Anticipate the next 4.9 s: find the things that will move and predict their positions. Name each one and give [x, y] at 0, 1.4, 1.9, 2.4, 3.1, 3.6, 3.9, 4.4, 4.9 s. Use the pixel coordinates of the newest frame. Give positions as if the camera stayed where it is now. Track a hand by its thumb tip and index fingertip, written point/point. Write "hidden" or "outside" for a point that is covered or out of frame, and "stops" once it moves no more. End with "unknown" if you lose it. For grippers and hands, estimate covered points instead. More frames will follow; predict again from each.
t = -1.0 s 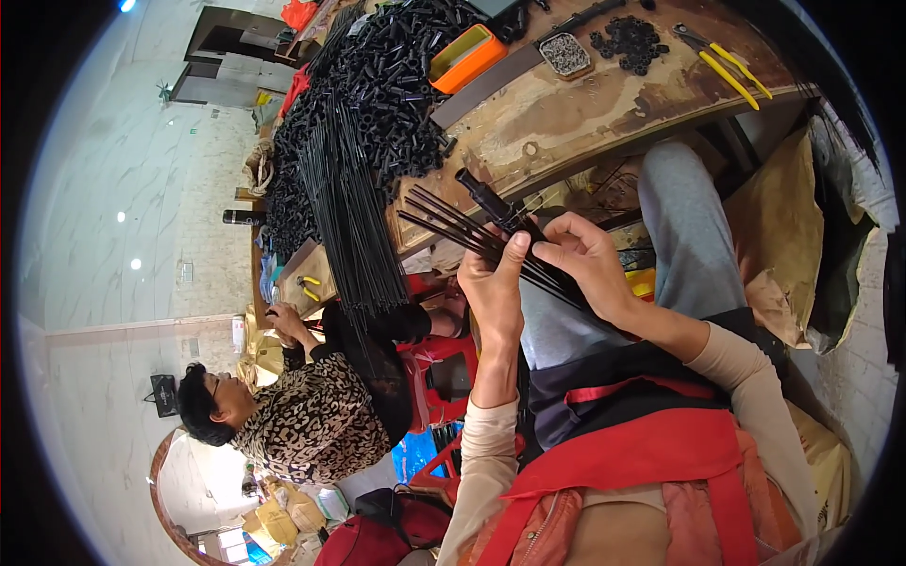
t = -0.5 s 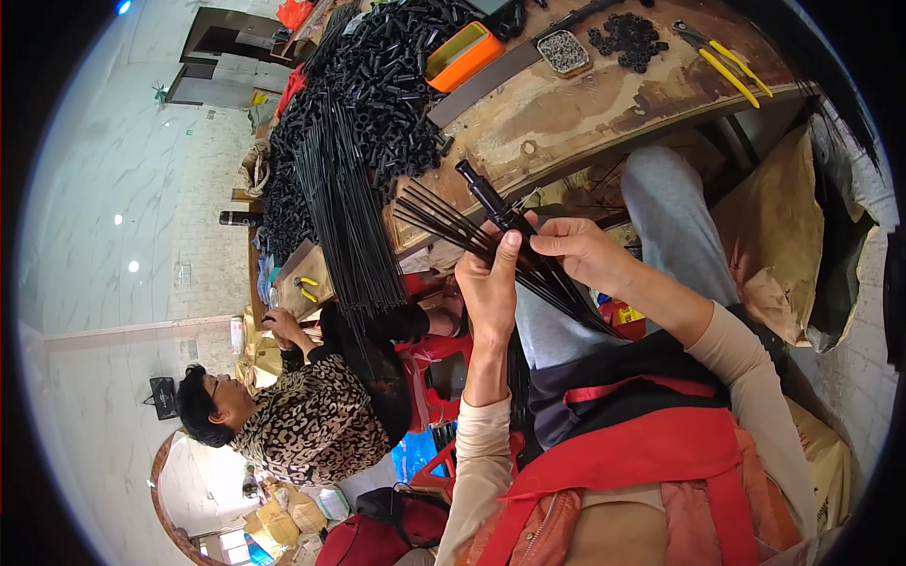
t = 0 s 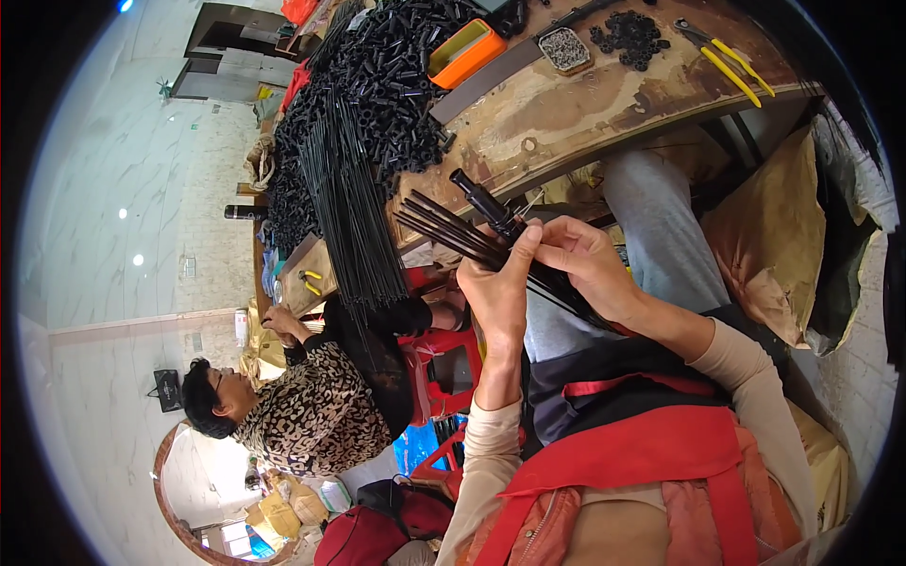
bundle of black umbrella ribs with plastic runner: [512, 249] [516, 252] [518, 260] [536, 253] [563, 247] [544, 282] [545, 275] [547, 279] [559, 282]
yellow-handled pincer pliers: [719, 57] [719, 57] [719, 57] [719, 57] [737, 91] [640, 282] [643, 287] [630, 273] [650, 305]
left hand: [530, 230]/[522, 226] [540, 239]/[535, 222] [543, 247]/[553, 241] [550, 240]/[567, 240] [596, 254]/[593, 235] [575, 286]/[593, 247] [576, 279]/[589, 240] [578, 283]/[589, 235] [595, 293]/[607, 249]
right hand: [539, 251]/[537, 246] [546, 258]/[552, 258] [551, 260]/[527, 255] [576, 255]/[560, 247] [731, 100]/[719, 107] [664, 290]/[620, 251] [668, 287]/[628, 248] [648, 270]/[605, 233] [655, 339]/[650, 292]

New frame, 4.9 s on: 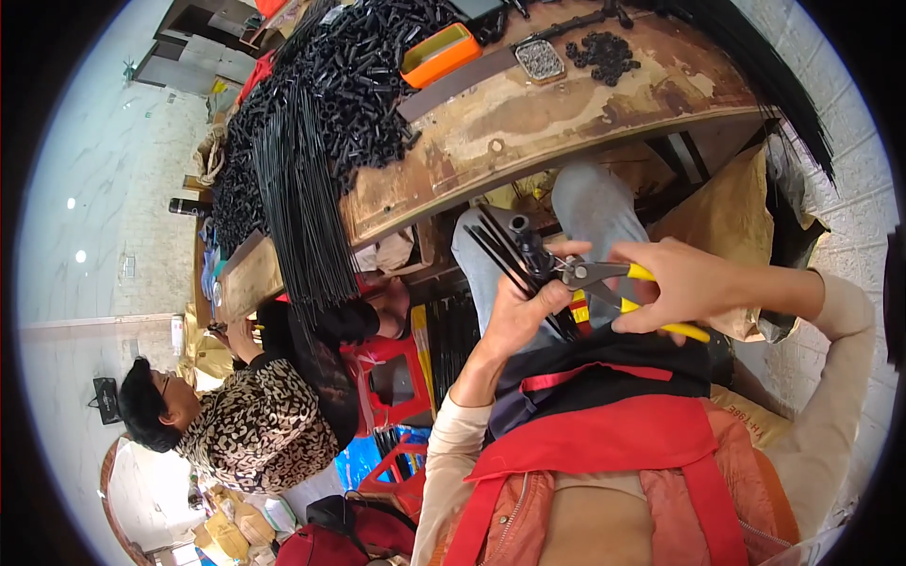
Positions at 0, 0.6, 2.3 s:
bundle of black umbrella ribs with plastic runner: [529, 270] [529, 249] [527, 251]
yellow-handled pincer pliers: [628, 287] [624, 224] [619, 266]
left hand: [569, 280]/[576, 240] [558, 254]/[570, 221] [554, 259]/[553, 259]
right hand: [628, 323]/[619, 280] [639, 251]/[627, 203] [610, 281]/[634, 296]

